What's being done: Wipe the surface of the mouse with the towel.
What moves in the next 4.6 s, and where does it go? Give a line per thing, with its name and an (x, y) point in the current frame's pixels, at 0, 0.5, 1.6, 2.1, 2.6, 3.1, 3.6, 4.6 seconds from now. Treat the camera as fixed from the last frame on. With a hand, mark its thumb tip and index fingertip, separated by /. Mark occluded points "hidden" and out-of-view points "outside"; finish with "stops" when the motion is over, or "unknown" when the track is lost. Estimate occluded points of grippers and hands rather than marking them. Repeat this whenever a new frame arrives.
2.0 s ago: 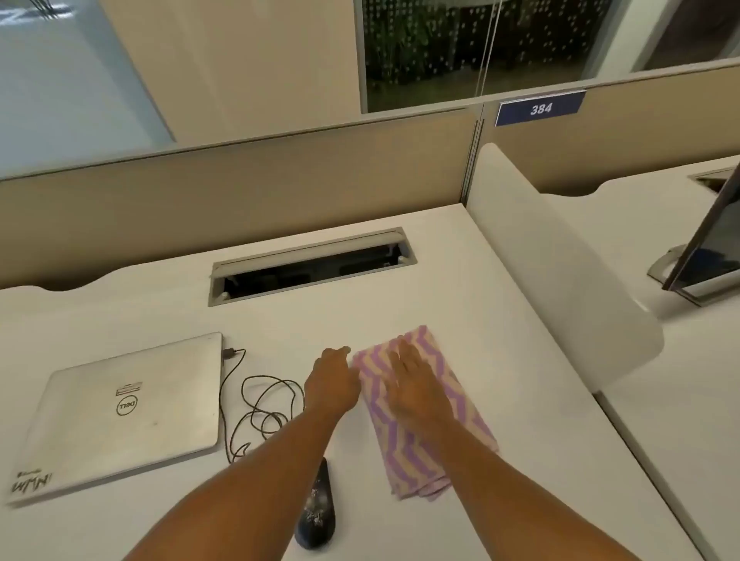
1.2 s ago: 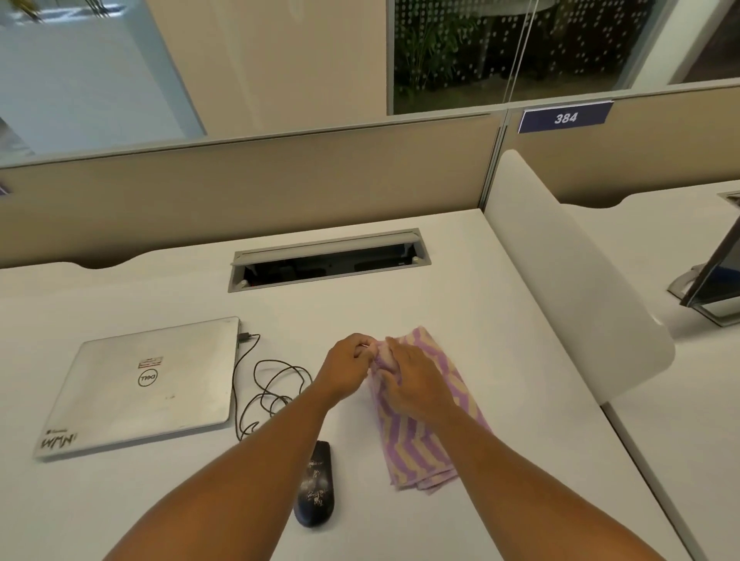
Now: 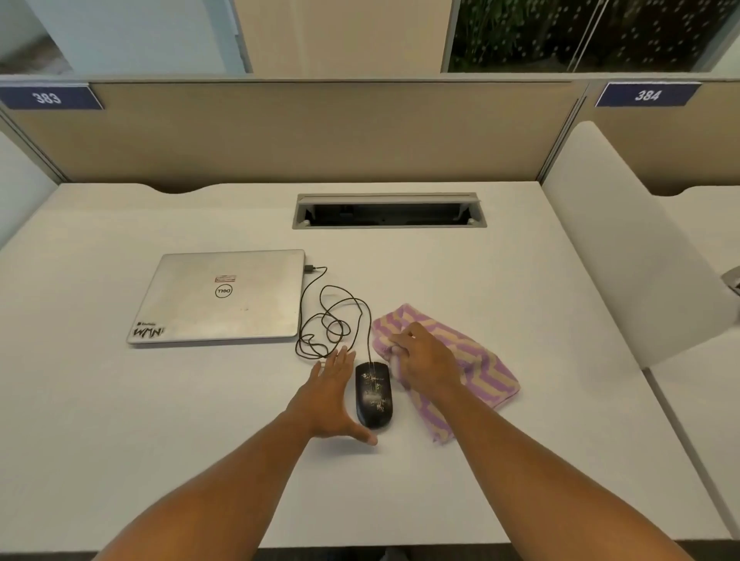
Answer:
pink and yellow zigzag towel: (449, 370) (445, 370) (425, 384) (425, 388) (428, 377) (426, 390) (424, 391) (428, 383)
left hand: (380, 439)/(352, 347) (381, 433)/(356, 356) (378, 432)/(355, 357) (379, 432)/(356, 358) (380, 431)/(355, 356) (379, 432)/(358, 357) stops
right hand: (396, 345)/(389, 338) (389, 358)/(377, 355) (372, 354)/(365, 352) (377, 388)/(369, 390) (363, 363)/(364, 360) (384, 386)/(383, 384) (373, 380)/(374, 379) (364, 378)/(358, 378)

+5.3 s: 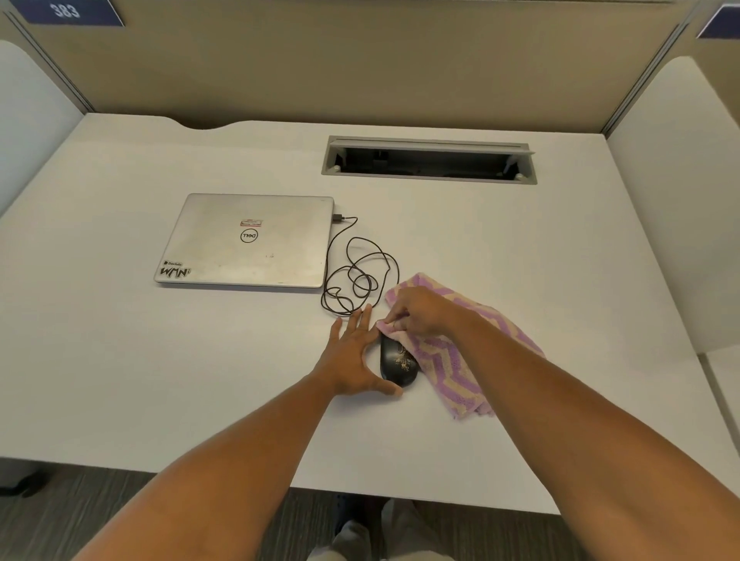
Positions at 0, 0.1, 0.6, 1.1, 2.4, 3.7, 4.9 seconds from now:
pink and yellow zigzag towel: (453, 347) (457, 347) (460, 354) (464, 351) (461, 358) (456, 360) (474, 359)
right hand: (392, 327)/(388, 323) (397, 321)/(401, 322) (414, 321)/(408, 313) (408, 315)/(399, 310) (407, 327)/(403, 322) (390, 343)/(385, 335) (415, 349)/(411, 343)

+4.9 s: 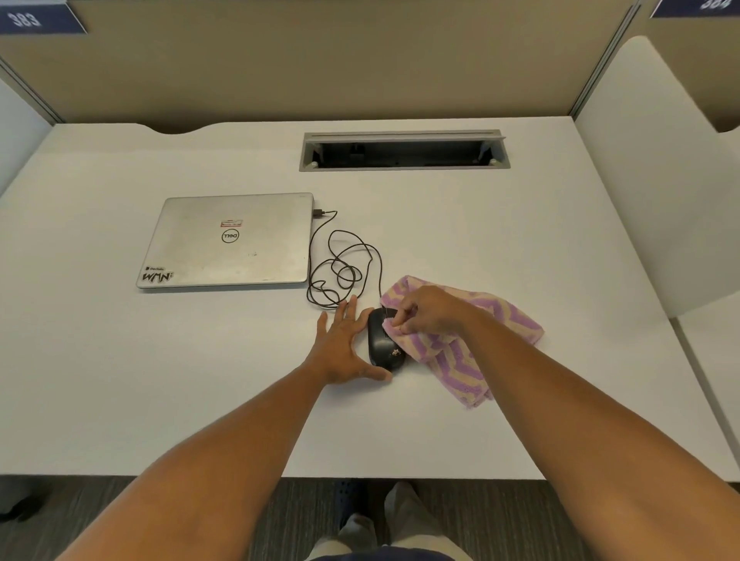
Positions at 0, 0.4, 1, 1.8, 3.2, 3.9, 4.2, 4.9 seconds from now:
pink and yellow zigzag towel: (458, 338) (457, 338) (455, 338) (451, 339) (454, 342) (451, 349) (447, 348) (446, 353)
right hand: (401, 332)/(396, 327) (394, 311)/(391, 303) (384, 327)/(378, 321) (377, 346)/(376, 346) (381, 336)/(372, 330) (391, 338)/(384, 332) (394, 327)/(390, 322) (385, 345)/(379, 342)

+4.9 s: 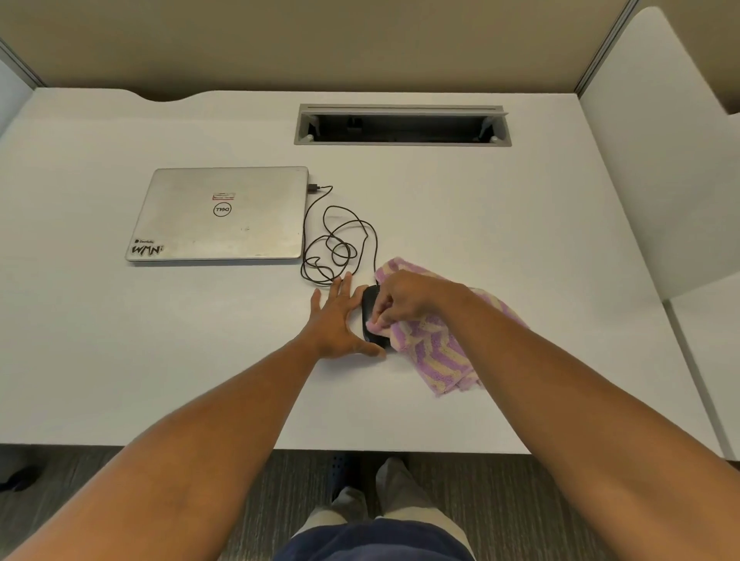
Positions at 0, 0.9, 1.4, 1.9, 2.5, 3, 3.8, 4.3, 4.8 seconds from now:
pink and yellow zigzag towel: (439, 331) (440, 325) (438, 323) (428, 329) stops
right hand: (379, 321)/(373, 319) (387, 287)/(390, 301) (373, 282)/(378, 284) (388, 284)/(389, 283) (381, 288)/(383, 281) (379, 334)/(377, 320) (383, 302)/(388, 304) (383, 310)/(385, 309) (384, 312)/(390, 304)

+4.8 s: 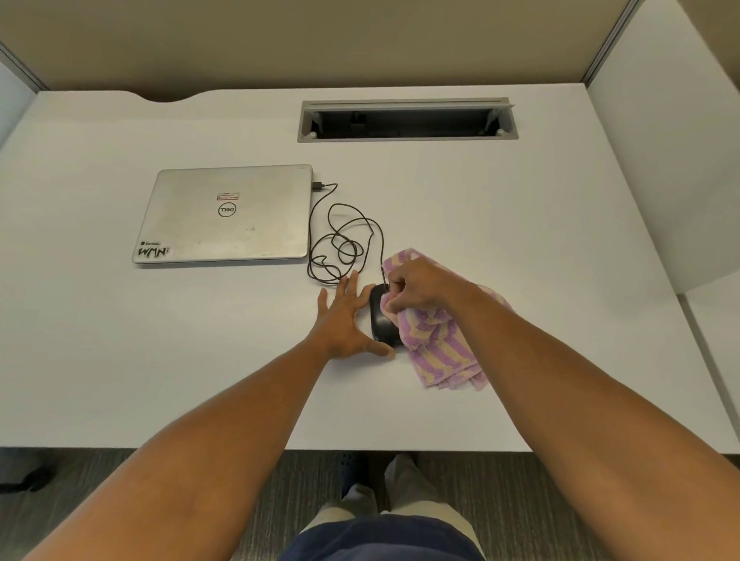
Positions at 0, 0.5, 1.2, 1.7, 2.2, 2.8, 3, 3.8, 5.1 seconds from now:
pink and yellow zigzag towel: (438, 327) (445, 320) (440, 325) (445, 323) (442, 328) (441, 329) (444, 327) (438, 322) (455, 353)
right hand: (392, 310)/(399, 302) (389, 304)/(398, 298) (391, 308)/(402, 301) (381, 310)/(390, 303) (395, 302)/(403, 301) (399, 300)/(407, 299) (401, 307)/(406, 307) (385, 280)/(377, 281) (396, 300)/(390, 295)

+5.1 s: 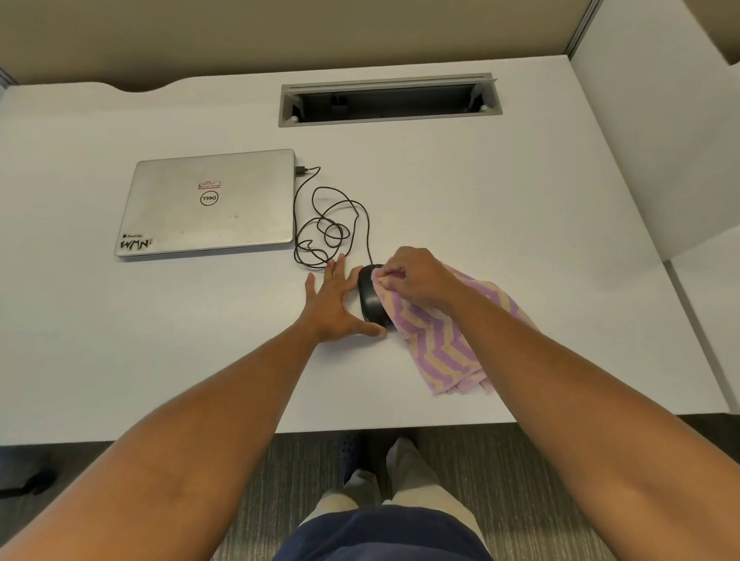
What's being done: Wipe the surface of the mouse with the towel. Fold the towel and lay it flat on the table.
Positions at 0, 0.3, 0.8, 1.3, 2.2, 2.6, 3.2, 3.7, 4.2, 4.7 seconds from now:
pink and yellow zigzag towel: (444, 330) (443, 319) (447, 325) (432, 318) (437, 317) (464, 310) (474, 307) (475, 281) (475, 185) (476, 161)
left hand: (385, 332)/(358, 264) (382, 333)/(363, 265) (385, 333)/(361, 264) (387, 332)/(364, 264) (387, 333)/(359, 263) (393, 306)/(357, 257) (418, 248)/(402, 234) (427, 220)/(427, 229) (435, 86)/(426, 114) (473, 36)/(477, 50)
right hand: (383, 280)/(377, 275) (367, 316)/(361, 320) (401, 323)/(390, 321) (371, 290)/(363, 285) (388, 311)/(377, 305) (436, 251)/(417, 260) (461, 249)/(455, 227) (518, 192)/(516, 184) (590, 170)/(588, 167) (532, 162)/(532, 149)

